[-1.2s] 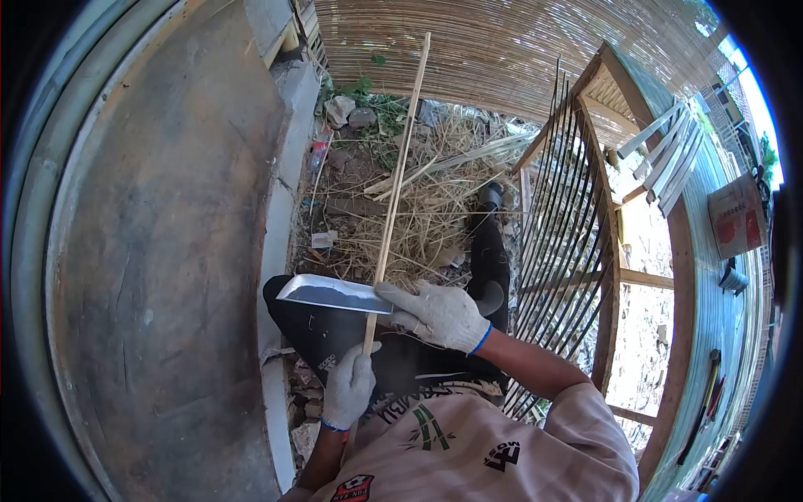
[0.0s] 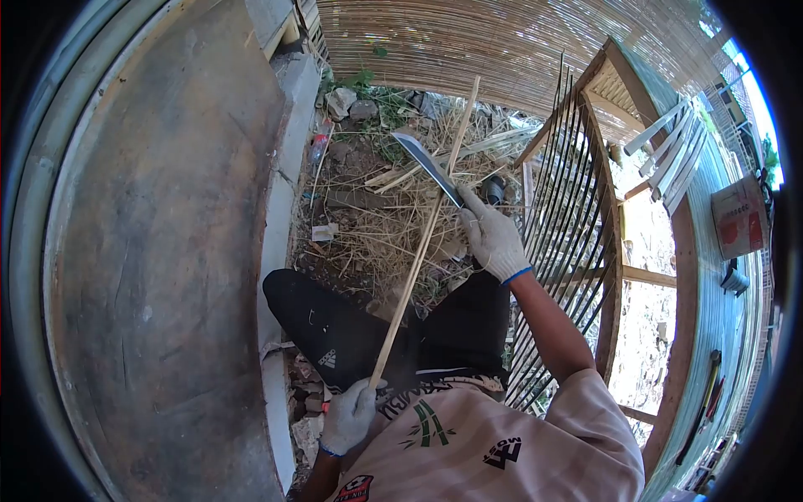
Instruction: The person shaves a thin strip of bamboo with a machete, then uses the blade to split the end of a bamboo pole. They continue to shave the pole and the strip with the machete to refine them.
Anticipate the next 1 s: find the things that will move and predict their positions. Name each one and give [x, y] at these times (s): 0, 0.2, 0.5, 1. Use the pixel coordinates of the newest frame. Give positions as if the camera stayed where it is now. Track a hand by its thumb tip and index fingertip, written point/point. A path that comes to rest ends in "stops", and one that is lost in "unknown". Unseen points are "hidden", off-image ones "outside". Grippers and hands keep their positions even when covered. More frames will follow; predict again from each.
steel machete: [440, 178] [395, 246] [384, 242] [411, 214]
long thin bamboo strip: [424, 245] [417, 225] [412, 230] [426, 236]
right hand: [464, 214]/[462, 185] [437, 275]/[430, 241] [422, 272]/[416, 239] [446, 249]/[444, 216]

